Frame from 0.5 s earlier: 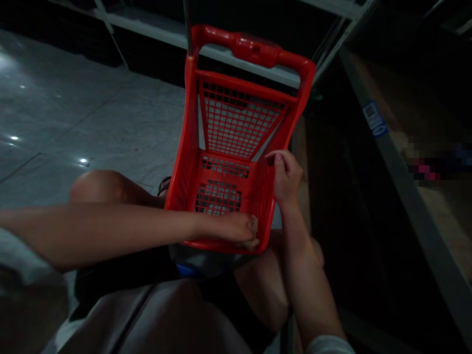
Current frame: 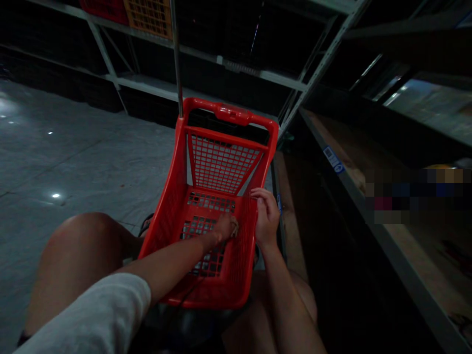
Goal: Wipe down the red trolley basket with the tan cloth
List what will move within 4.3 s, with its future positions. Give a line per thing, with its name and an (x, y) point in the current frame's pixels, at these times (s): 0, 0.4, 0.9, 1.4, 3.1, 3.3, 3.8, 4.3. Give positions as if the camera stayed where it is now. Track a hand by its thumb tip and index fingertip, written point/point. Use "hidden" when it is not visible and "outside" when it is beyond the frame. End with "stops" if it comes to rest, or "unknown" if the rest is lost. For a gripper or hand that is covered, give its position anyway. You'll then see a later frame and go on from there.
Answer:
red shopping trolley: (214, 202) (215, 197) (216, 200) (217, 198) (217, 202) (217, 200) (221, 198) (224, 193)
tan cloth: (234, 227) (256, 183) (248, 194) (240, 202) (218, 130) (257, 139) (274, 170) (257, 219)
left hand: (242, 208)/(241, 208) (256, 184)/(255, 180) (251, 195)/(248, 193) (245, 204)/(244, 199) (220, 134)/(220, 126) (254, 141)/(263, 134) (267, 179)/(280, 179) (251, 224)/(261, 228)
right hand: (262, 198)/(252, 198) (272, 189)/(266, 186) (273, 182)/(271, 178) (273, 182)/(271, 178) (258, 184)/(259, 170) (262, 186)/(266, 171) (291, 188)/(296, 183) (270, 189)/(257, 190)

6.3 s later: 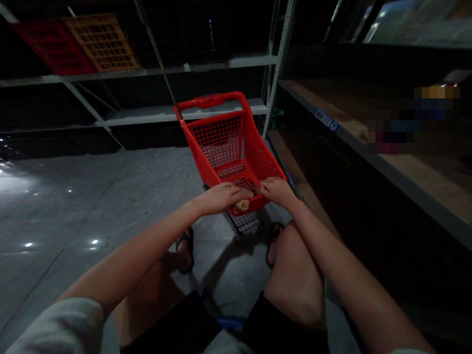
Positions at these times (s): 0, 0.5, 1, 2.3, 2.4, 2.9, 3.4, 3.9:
red shopping trolley: (230, 157) (231, 145) (223, 142) (214, 146) stops
tan cloth: (242, 203) (228, 156) (254, 172) (232, 185) (230, 188) (254, 178) (260, 171) (228, 157)
left hand: (235, 200)/(248, 196) (223, 157)/(228, 153) (254, 184)/(263, 177) (241, 194)/(245, 191) (240, 197)/(244, 196) (257, 186)/(263, 185) (267, 184)/(273, 182) (228, 164)/(230, 159)
right hand: (260, 187)/(261, 191) (249, 176)/(246, 180) (262, 170)/(258, 177) (241, 154)/(236, 163) (245, 152)/(238, 162) (268, 148)/(257, 158) (272, 146)/(258, 156) (244, 151)/(238, 159)

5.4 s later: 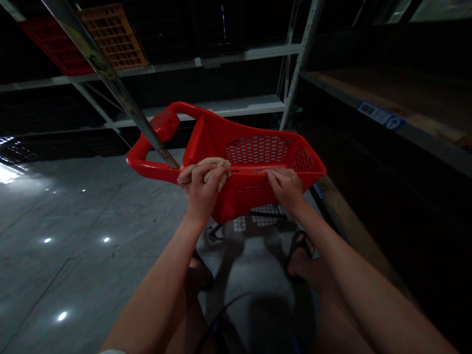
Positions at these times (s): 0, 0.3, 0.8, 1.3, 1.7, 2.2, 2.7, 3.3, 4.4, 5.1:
red shopping trolley: (236, 162) (233, 162) (225, 167) (228, 167) (228, 169) (228, 160) (222, 163) (218, 163) (221, 161) (213, 159)
tan cloth: (218, 167) (243, 191) (267, 166) (172, 172) (262, 177) (197, 176) (305, 175) (206, 201) (215, 200) (215, 190)
left hand: (222, 176)/(225, 171) (255, 200)/(262, 198) (208, 191)/(204, 178) (164, 176)/(165, 166) (165, 172)/(170, 164) (173, 168)/(175, 169) (171, 168)/(173, 169) (175, 170)/(178, 168) (175, 169)/(177, 166) (172, 171)/(178, 171)
right hand: (271, 172)/(262, 174) (269, 176)/(258, 175) (270, 173)/(273, 163) (186, 175)/(173, 164) (254, 183)/(255, 181) (197, 189)/(194, 182) (297, 180)/(306, 177) (202, 208)/(201, 206) (214, 209)/(211, 205) (219, 186)/(219, 190)

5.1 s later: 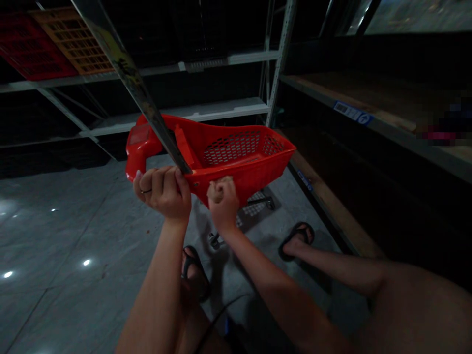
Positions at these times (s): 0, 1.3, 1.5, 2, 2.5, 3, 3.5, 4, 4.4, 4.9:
red shopping trolley: (218, 159) (212, 163) (213, 163) (221, 161) (220, 168) (225, 180) (224, 193) (229, 185) (248, 198) (242, 195)
tan cloth: (219, 190) (223, 214) (224, 217) (234, 172) (224, 67) (256, 151) (270, 167) (346, 46) (322, 177) (335, 233)
left hand: (178, 173)/(182, 173) (174, 176)/(178, 174) (175, 173)/(180, 171) (198, 175)/(197, 180) (228, 189)/(223, 188) (251, 203)/(244, 204) (263, 205)/(256, 205) (298, 197)/(287, 193) (304, 231)/(290, 192) (283, 217)/(260, 208)

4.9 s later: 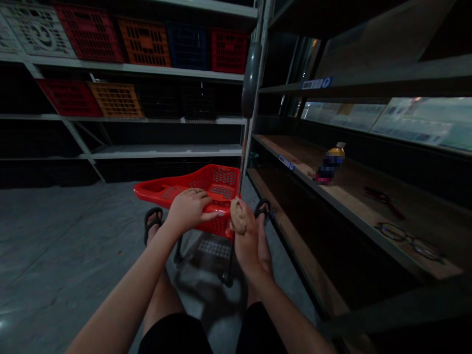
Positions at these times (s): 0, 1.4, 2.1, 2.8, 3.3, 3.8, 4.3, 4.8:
red shopping trolley: (198, 197) (209, 200) (207, 197) (210, 194) (202, 196) (197, 198) stops
tan cloth: (237, 215) (257, 204) (227, 214) (249, 184) (234, 207) (238, 187) (251, 171) (246, 192)
left hand: (217, 208)/(208, 206) (213, 198)/(207, 197) (214, 196)/(209, 196) (211, 203)/(206, 212) (220, 204)/(219, 212) (222, 202)/(219, 213) (229, 205)/(226, 216) (239, 198)/(241, 189)
right hand: (232, 224)/(232, 203) (260, 205)/(256, 196) (228, 217)/(220, 200) (255, 181)/(247, 179) (230, 205)/(220, 199) (238, 186)/(231, 183) (253, 167)/(247, 165) (239, 196)/(233, 189)

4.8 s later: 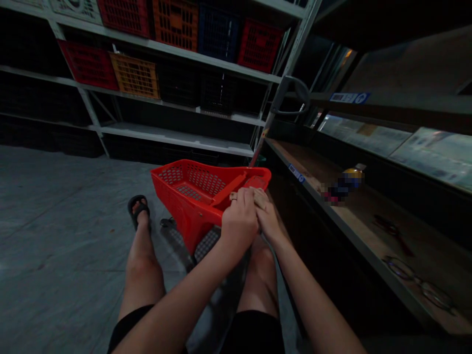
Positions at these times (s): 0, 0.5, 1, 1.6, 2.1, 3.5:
red shopping trolley: (203, 197) (210, 186) (211, 181) (209, 182) (211, 182) (217, 179)
tan cloth: (257, 199) (257, 186) (258, 184) (246, 183) (256, 195) (241, 208)
left hand: (250, 205)/(252, 194) (239, 200)/(236, 194) (229, 191)/(227, 185) (221, 193)/(222, 190) (221, 194)/(221, 190) (205, 194)/(203, 190)
right hand: (248, 201)/(243, 192) (265, 184)/(257, 182) (258, 183)/(259, 175) (250, 184)/(246, 178) (261, 190)/(260, 191) (236, 207)/(241, 203)

